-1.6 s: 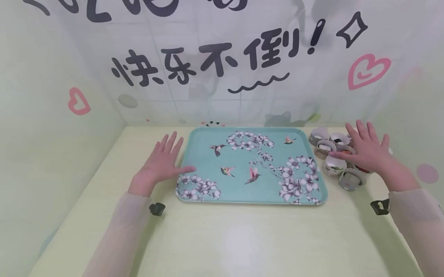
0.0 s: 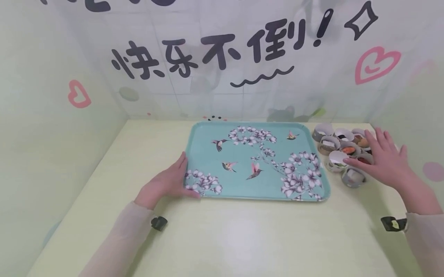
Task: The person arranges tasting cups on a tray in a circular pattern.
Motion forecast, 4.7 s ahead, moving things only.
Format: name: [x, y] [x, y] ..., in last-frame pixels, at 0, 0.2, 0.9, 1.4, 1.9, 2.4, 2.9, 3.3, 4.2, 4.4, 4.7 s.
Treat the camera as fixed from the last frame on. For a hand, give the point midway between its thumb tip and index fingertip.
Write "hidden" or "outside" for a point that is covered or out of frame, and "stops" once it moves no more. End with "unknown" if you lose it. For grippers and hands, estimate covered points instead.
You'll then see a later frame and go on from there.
left hand: [187, 175] [188, 175] [190, 175] [184, 152] [181, 154] [181, 160] [182, 159] [191, 173] stops
right hand: [349, 144] [353, 146] [354, 166] [357, 171] [358, 174] [351, 175] [351, 173] [350, 173] [348, 176] [350, 176] [352, 170]

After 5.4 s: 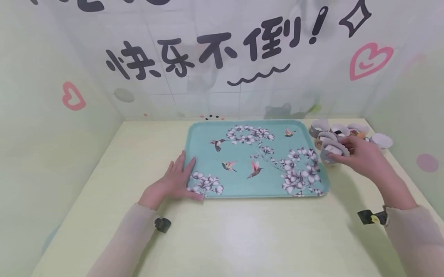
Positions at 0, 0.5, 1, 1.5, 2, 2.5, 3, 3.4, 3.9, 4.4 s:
gray cup with white contents: [333, 152] [313, 147] [291, 138] [270, 133] [253, 126] stops
right hand: [327, 150] [307, 146] [283, 138] [264, 131] [248, 124] [245, 126] [248, 121] [255, 117] [261, 116] [269, 117]

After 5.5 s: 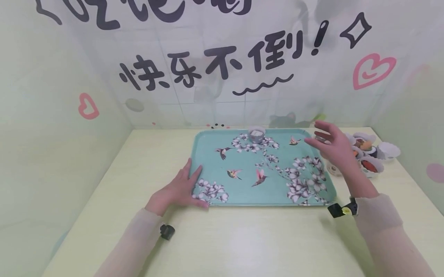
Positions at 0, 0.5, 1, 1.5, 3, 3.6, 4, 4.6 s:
right hand: [305, 130] [321, 134] [336, 138] [354, 141] [373, 159] [374, 162] [368, 164] [367, 165]

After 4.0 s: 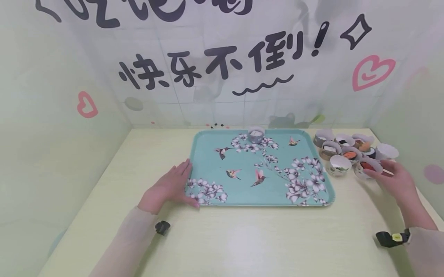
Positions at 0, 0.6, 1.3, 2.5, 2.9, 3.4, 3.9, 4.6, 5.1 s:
white cup with red contents: [368, 168] [368, 168] [368, 169] [370, 168] [371, 167] [364, 160] [351, 154] [318, 149] [302, 143]
right hand: [367, 165] [366, 166] [366, 167] [370, 166] [371, 165] [360, 161] [344, 155] [314, 147] [298, 141]

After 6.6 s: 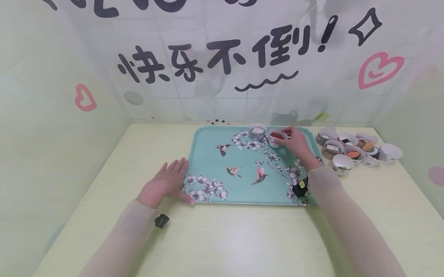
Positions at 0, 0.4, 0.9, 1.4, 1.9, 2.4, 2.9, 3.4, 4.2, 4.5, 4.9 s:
right hand: [272, 136] [271, 136] [270, 135] [270, 135] [273, 134] [279, 136] [283, 142] [293, 145] [328, 149] [340, 155] [345, 163]

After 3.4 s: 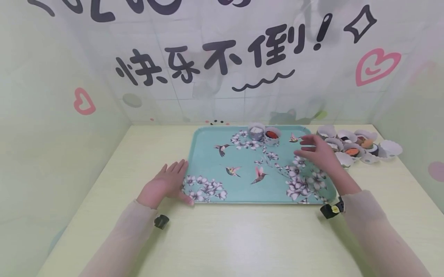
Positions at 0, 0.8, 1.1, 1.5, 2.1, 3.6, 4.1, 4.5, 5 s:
white cup with green leaf pattern: [343, 160] [343, 160] [343, 160] [343, 160] [341, 163] [340, 161] [337, 158] [331, 155] [320, 152]
right hand: [291, 144] [326, 147] [338, 153] [344, 160] [340, 163] [334, 159] [332, 155] [325, 153] [314, 150]

